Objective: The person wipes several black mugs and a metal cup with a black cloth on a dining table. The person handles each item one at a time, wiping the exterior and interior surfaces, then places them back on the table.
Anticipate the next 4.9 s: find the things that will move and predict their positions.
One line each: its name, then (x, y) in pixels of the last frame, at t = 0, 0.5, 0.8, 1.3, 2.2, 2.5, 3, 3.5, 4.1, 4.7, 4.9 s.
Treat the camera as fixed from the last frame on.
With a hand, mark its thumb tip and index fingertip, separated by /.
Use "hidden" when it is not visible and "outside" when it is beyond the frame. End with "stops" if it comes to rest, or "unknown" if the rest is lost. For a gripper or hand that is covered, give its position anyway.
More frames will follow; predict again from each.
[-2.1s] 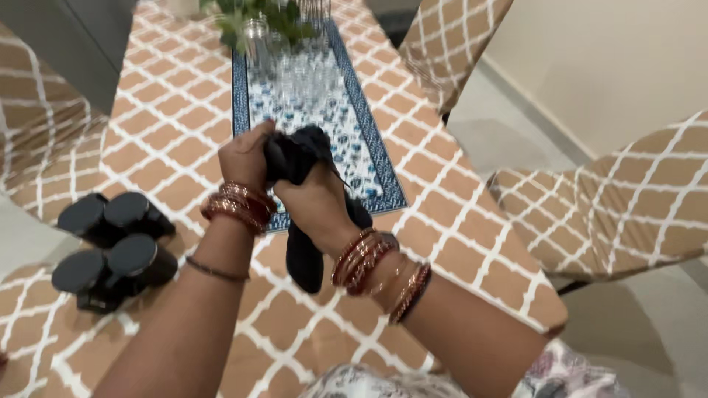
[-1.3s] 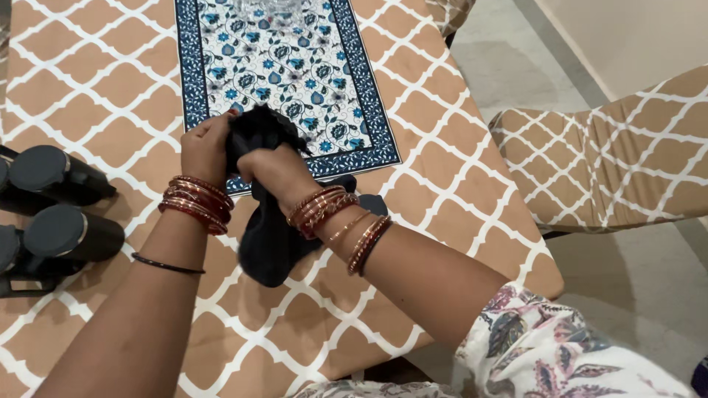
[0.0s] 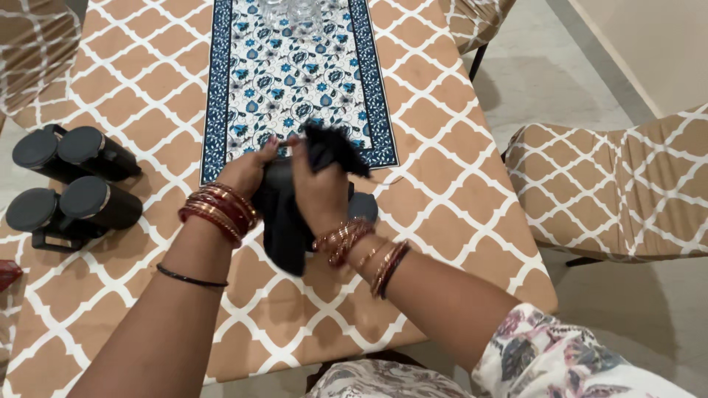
black mug with steel interior: (277, 177) (287, 168) (268, 148) (245, 137) (238, 116) (237, 111) (244, 141) (257, 135) (271, 116) (263, 133) (261, 157)
black cloth: (304, 188) (320, 177) (302, 156) (284, 152) (289, 164) (288, 176) (306, 185) (284, 161) (290, 170) (282, 178) (289, 173)
left hand: (269, 143)/(281, 165) (275, 138)/(275, 155) (246, 123)/(261, 135) (226, 118)/(243, 153) (255, 106)/(254, 116) (273, 110)/(211, 105) (276, 152)/(216, 122) (282, 172)/(272, 117) (278, 157)/(292, 105) (265, 162)/(282, 109) (258, 191)/(270, 144)
right hand: (290, 138)/(296, 159) (316, 114)/(319, 138) (276, 172)/(272, 158) (252, 159)/(250, 132) (272, 108)/(258, 121) (286, 118)/(265, 123) (316, 126)/(301, 149) (258, 176)/(256, 160) (275, 182)/(265, 170) (262, 178)/(262, 171) (270, 158)/(264, 166)

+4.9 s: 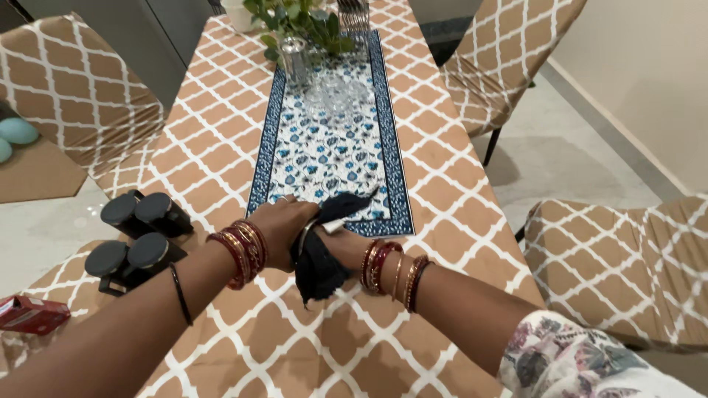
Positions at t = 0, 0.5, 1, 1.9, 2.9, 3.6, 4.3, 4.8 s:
black mug with steel interior: (301, 234) (309, 191) (323, 177) (317, 262) stops
black cloth: (321, 249) (329, 219) (360, 196) (407, 262) (391, 287) (400, 277) (393, 174) (355, 167)
round black mug lid: (384, 286) (384, 286) (384, 286) (384, 286) hidden (391, 266) (374, 182) (327, 162)
left hand: (293, 263)/(308, 224) (328, 213)/(334, 172) (337, 199)/(326, 153) (339, 274)/(304, 253) (365, 302)/(366, 283) (362, 254)/(360, 257) (362, 179)/(371, 188) (319, 150)/(336, 152)
right hand: (306, 235)/(300, 241) (319, 222)/(310, 209) (347, 182)/(340, 178) (427, 244)/(426, 241) (382, 310)/(376, 280) (407, 251)/(399, 255) (356, 180)/(360, 146) (331, 191)/(335, 149)

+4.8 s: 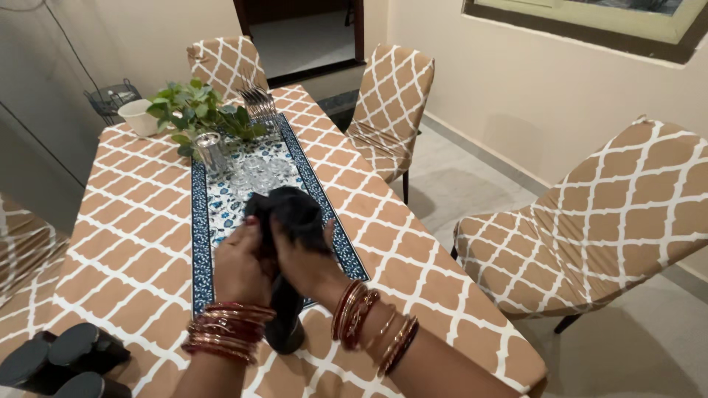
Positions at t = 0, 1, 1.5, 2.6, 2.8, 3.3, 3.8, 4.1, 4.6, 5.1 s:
black mug with steel interior: (287, 336) (287, 336) (287, 336) (287, 336) (287, 336) (287, 336) (280, 347) (279, 337) (280, 340) (272, 341)
black cloth: (290, 230) (215, 248) (240, 244) (384, 306) stops
round black mug lid: (263, 234) (199, 246) (214, 232) (249, 307) (255, 304) (264, 316) (273, 332) (275, 324) (275, 327) (270, 330)
left hand: (252, 224)/(268, 222) (181, 198)/(229, 209) (193, 196)/(235, 199) (230, 298)/(233, 304) (242, 305)/(244, 303) (258, 315)/(252, 312) (258, 327)/(258, 314) (284, 340)/(271, 324) (279, 342)/(269, 330) (286, 356)/(261, 307)
right hand: (273, 258)/(266, 219) (233, 248)/(223, 235) (248, 231)/(234, 218) (250, 300)/(258, 297) (255, 308)/(256, 294) (269, 312)/(270, 300) (280, 320)/(280, 312) (280, 336)/(277, 320) (283, 339)/(286, 329) (278, 341)/(278, 320)

